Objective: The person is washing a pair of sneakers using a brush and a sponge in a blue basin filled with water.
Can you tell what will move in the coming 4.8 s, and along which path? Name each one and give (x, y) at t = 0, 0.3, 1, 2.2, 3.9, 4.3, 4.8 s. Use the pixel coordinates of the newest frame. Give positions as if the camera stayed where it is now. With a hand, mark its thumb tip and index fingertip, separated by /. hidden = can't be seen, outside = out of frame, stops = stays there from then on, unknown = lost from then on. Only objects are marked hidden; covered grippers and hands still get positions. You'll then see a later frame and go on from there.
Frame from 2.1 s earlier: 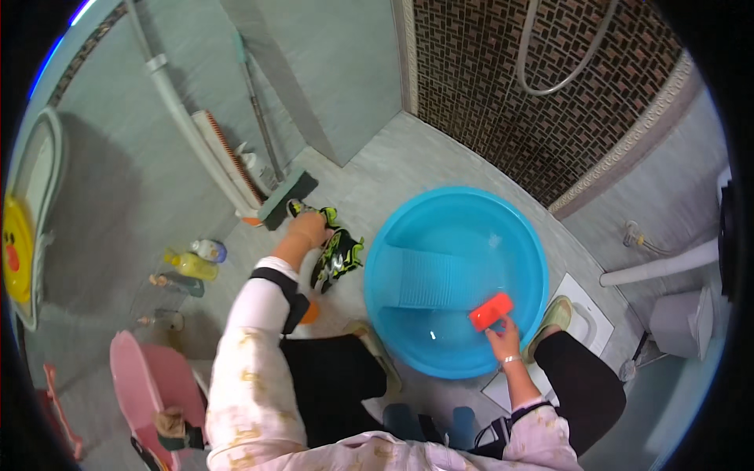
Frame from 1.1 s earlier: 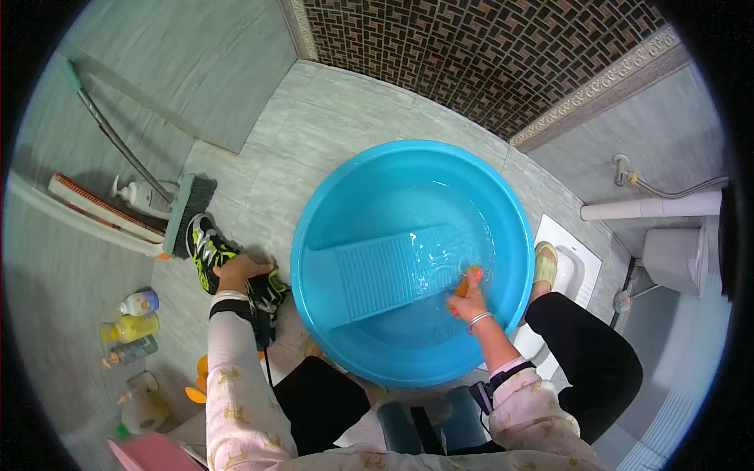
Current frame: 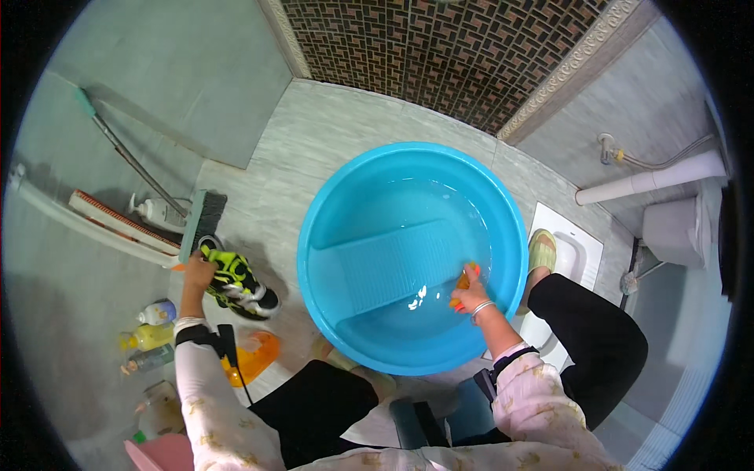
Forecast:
red scrub brush: (464, 284) (462, 288) (451, 309) (457, 294) (445, 245) (408, 274) (397, 266)
black and neon green sneaker: (239, 284) (282, 221) (463, 247) (464, 229) (442, 201) stops
black and neon green sneaker: (210, 245) (210, 245) (210, 245) (211, 249) (398, 264) (400, 252) (399, 253)
left hand: (209, 263)/(205, 254) (242, 206)/(251, 212) (440, 259)/(460, 292) (194, 259)/(200, 263) (370, 247)/(390, 248) (362, 246)/(393, 249) (368, 246)/(393, 247)
right hand: (450, 293)/(464, 265) (455, 296)/(469, 268) (464, 244)/(485, 217) (455, 233)/(467, 202) (448, 257)/(460, 238) (399, 290)/(410, 256) (389, 284)/(394, 251)

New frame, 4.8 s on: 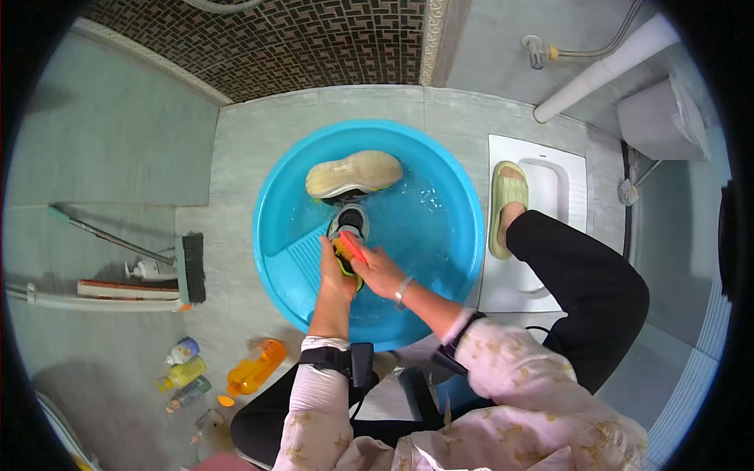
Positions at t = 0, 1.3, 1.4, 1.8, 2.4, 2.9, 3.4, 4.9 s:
red scrub brush: (351, 248) (335, 268) (332, 221) (411, 214) (378, 222) (389, 231) (343, 258) (303, 254)
black and neon green sneaker: (348, 237) (322, 241) (330, 253) (327, 250) (336, 255) (330, 257) (322, 261) (317, 273)
left hand: (324, 238)/(350, 231) (292, 249)/(318, 234) (303, 243)/(325, 231) (347, 256)/(344, 257) (364, 271)/(357, 251) (358, 271)/(349, 257) (361, 274)/(355, 259) (347, 275)/(338, 253)
right hand: (351, 266)/(347, 235) (339, 293)/(338, 258) (337, 238)/(342, 207) (410, 227)/(421, 201) (384, 242)/(372, 220) (394, 250)/(390, 220) (356, 273)/(334, 246) (315, 272)/(302, 250)

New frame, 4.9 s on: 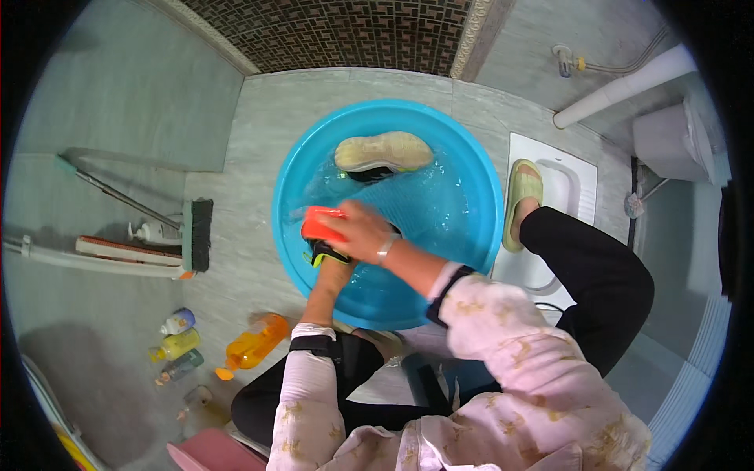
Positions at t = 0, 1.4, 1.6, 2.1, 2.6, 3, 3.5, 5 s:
red scrub brush: (324, 224) (358, 233) (397, 234) (433, 201) (414, 199) (382, 193) (381, 186) (421, 213)
black and neon green sneaker: (333, 246) (341, 228) (347, 229) (348, 213) (368, 218) (371, 222) (371, 220) (339, 231)
left hand: (362, 252)/(354, 228) (367, 243)/(359, 221) (364, 242)/(355, 222) (361, 216)/(353, 209) (337, 213)/(366, 202) (341, 221)/(372, 208) (346, 214)/(371, 206) (313, 232)/(321, 223)
right hand: (333, 243)/(322, 219) (363, 251)/(352, 223) (404, 251)/(393, 226) (432, 213)/(438, 188) (413, 214)/(417, 188) (374, 212)/(371, 188) (381, 199)/(379, 179) (420, 225)/(429, 200)

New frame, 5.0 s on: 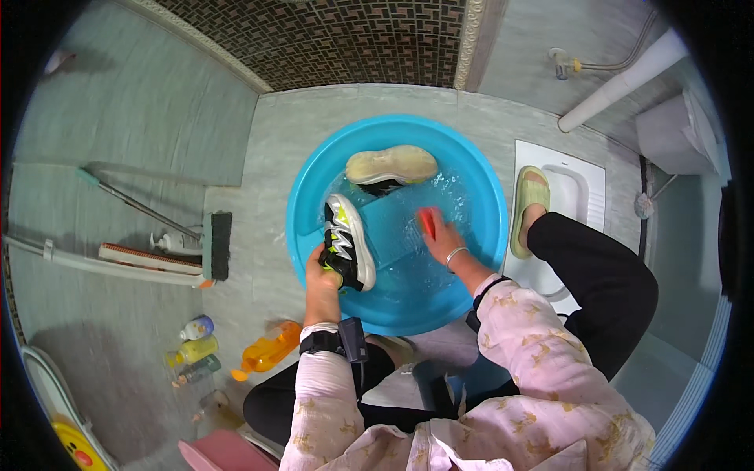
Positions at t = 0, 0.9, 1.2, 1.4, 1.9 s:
red scrub brush: (426, 224) (423, 229) (424, 220) (395, 224) (394, 203)
black and neon green sneaker: (348, 243) (346, 243) (353, 248) (353, 252) (371, 255)
left hand: (322, 244)/(330, 235) (318, 242)/(329, 233) (329, 245)/(343, 237) (330, 246)/(347, 239) (349, 249)/(358, 245)
right hand: (426, 235)/(434, 210) (426, 242)/(428, 214) (423, 235)/(428, 210) (395, 242)/(390, 211) (390, 209)/(396, 206)

